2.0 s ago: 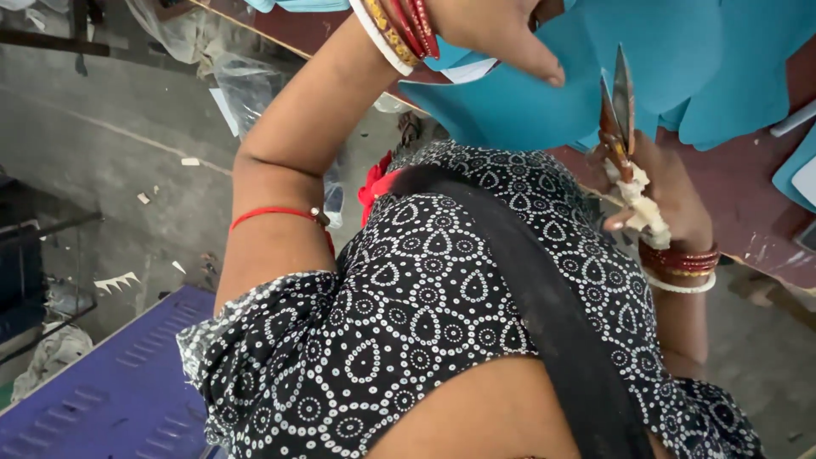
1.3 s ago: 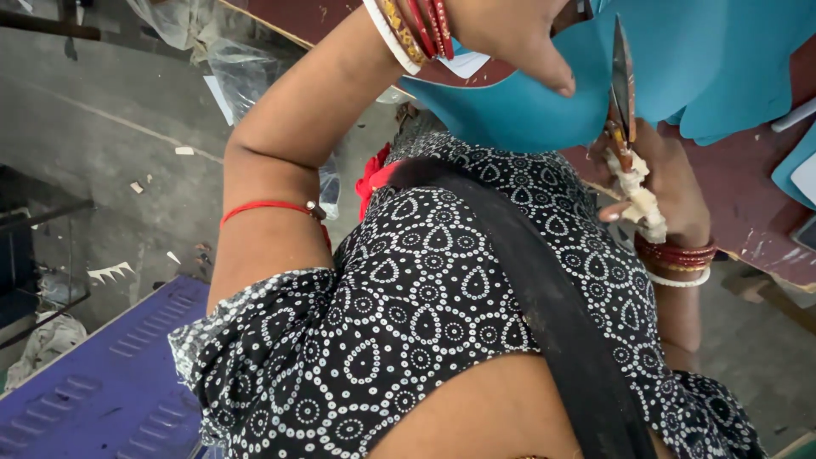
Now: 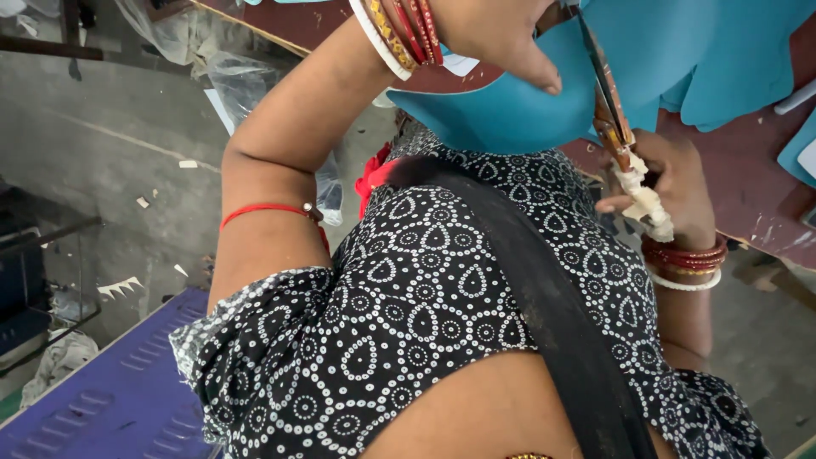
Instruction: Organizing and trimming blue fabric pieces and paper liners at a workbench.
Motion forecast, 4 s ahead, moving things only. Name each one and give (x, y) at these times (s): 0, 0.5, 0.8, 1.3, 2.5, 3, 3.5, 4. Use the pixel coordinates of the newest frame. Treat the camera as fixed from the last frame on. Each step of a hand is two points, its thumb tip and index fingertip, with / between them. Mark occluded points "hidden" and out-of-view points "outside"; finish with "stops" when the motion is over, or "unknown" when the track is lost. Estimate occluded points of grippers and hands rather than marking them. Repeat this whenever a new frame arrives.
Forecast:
scissors with cloth-wrapped handles: (618, 131) (620, 132) (616, 130) (617, 133) (618, 138) (804, 141) (806, 162) (806, 162)
curved two-lobed blue fabric piece: (576, 79) (575, 79) (575, 77) hidden (587, 111) (548, 83) (569, 91) (588, 87)
left hand: (550, 85)/(537, 27) (546, 83)/(540, 25) (544, 83)/(554, 19) unknown
right hand: (594, 209)/(609, 165) (591, 203)/(607, 151) (587, 201)/(605, 148) (588, 203)/(610, 162) (599, 218)/(588, 123) (725, 147)/(740, 126) (760, 152)/(806, 131) (689, 95)/(710, 74)

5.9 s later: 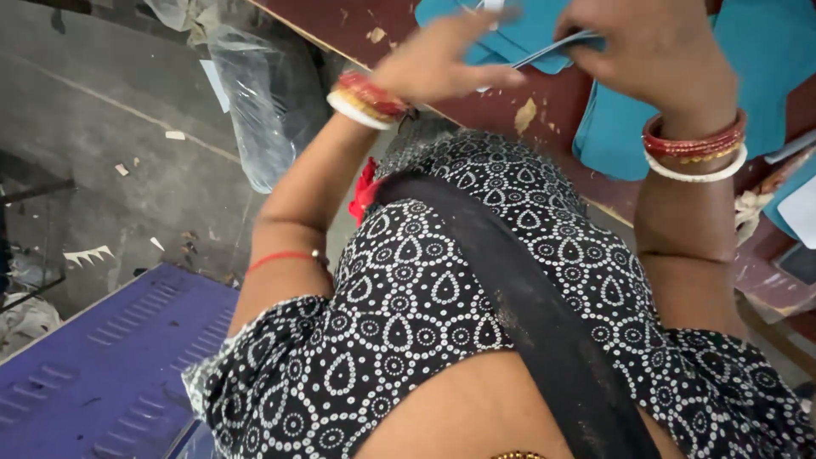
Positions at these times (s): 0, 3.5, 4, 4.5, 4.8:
right hand: (575, 48)/(576, 36) (657, 56)/(664, 38) unknown

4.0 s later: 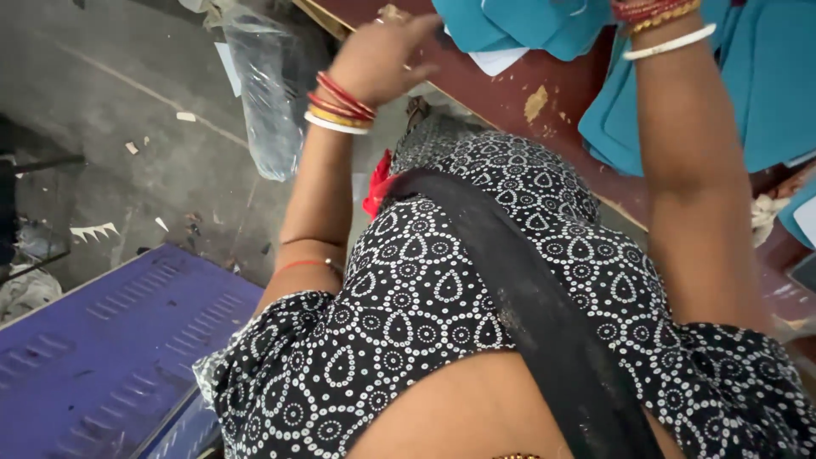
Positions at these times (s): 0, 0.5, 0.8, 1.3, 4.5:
blue fabric panel with white backing: hidden hidden (562, 52) (549, 67) (608, 61)
left hand: (431, 69)/(436, 16) (502, 89)/(500, 23) (541, 20)/(575, 16) (524, 44)/(562, 44) (549, 40)/(570, 10)

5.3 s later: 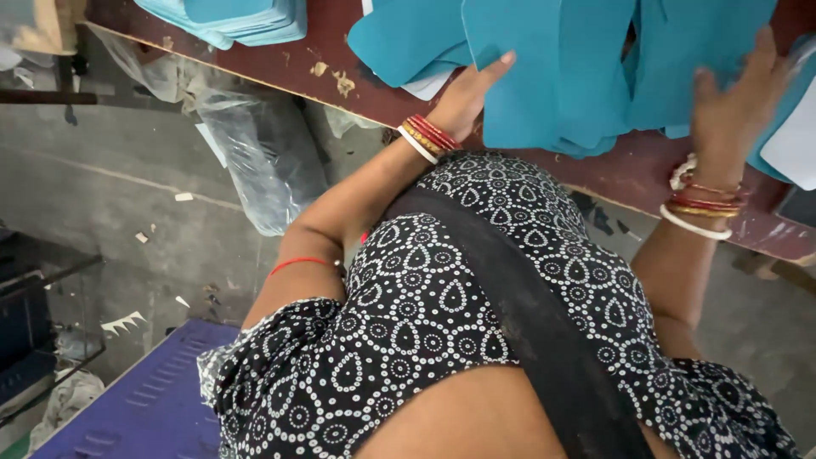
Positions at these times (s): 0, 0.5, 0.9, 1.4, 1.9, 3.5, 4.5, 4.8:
blue fabric panel: (523, 74) (579, 69) (579, 69) hidden hidden hidden hidden hidden
blue fabric panel with white backing: (408, 36) (443, 45) (475, 52) (519, 63) (523, 56) hidden hidden hidden
blue fabric panel with white backing: hidden hidden hidden hidden hidden (470, 54) (503, 73) (511, 72)
right hand: (702, 74)/(765, 31) (637, 68)/(667, 27) (563, 62)/(579, 27) (550, 80)/(551, 68) (547, 83)/(569, 64) (490, 48)/(501, 6) (505, 90)/(534, 36) (508, 93)/(540, 42)

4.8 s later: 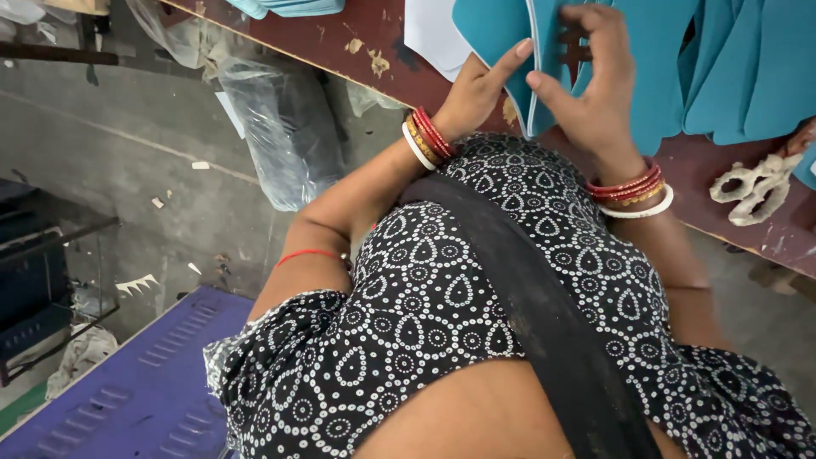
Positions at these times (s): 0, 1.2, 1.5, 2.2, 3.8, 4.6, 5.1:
scissors with cloth-wrapped handles: (775, 168) (775, 168) (775, 168) (775, 168) (814, 174) (627, 180) (641, 180)
blue fabric panel with white backing: (548, 57) (695, 63) (692, 64) (692, 64) (692, 64) hidden hidden
notched blue fabric piece with white liner: (491, 32) (511, 57) (537, 67) (572, 73) (521, 39) (558, 62) (594, 84)
left hand: (522, 51)/(539, 38) (505, 47)/(517, 41) (531, 64)/(547, 55) (492, 50)/(510, 13) (504, 11)/outside unknown
right hand: (531, 78)/(569, 22) (694, 56)/(715, 53) (602, 75)/(632, 31) (622, 93)/(628, 54) (780, 191)/(801, 177) (616, 250)/(610, 177) (637, 250)/(616, 185)

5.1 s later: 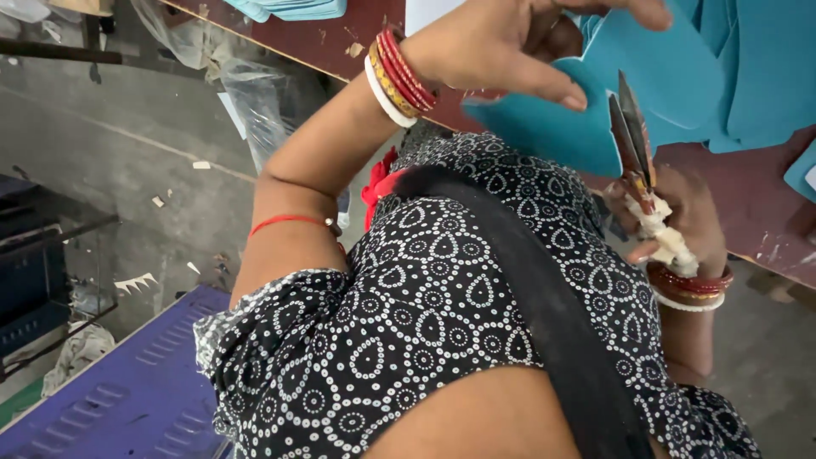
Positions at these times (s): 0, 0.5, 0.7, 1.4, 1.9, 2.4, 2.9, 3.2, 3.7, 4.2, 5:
scissors with cloth-wrapped handles: (644, 194) (629, 186) (624, 178) (620, 171) (618, 173) (616, 179) (614, 183) (612, 184) (613, 176) (613, 177) (620, 177)
notched blue fabric piece with white liner: (606, 96) (596, 112) (597, 115) (599, 111) (594, 117) (591, 120) (593, 124) (589, 127) (588, 124) stops
left hand: (567, 105)/(638, 33) (555, 124)/(614, 45) (561, 136)/(630, 50) (547, 131)/(622, 40) (553, 148)/(643, 35) (539, 145)/(631, 45) (556, 157)/(641, 59) (547, 156)/(586, 127) (537, 148)/(629, 55) (530, 147)/(629, 54) (539, 149)/(630, 37)
right hand: (637, 262)/(618, 198) (625, 259)/(603, 173) (616, 256)/(603, 168) (622, 254)/(593, 142) (620, 260)/(582, 154) (625, 262)/(581, 177) (615, 271)/(578, 158) (616, 273)/(579, 156) (627, 263)/(575, 162) (629, 269)/(576, 155) (639, 264)/(590, 182)

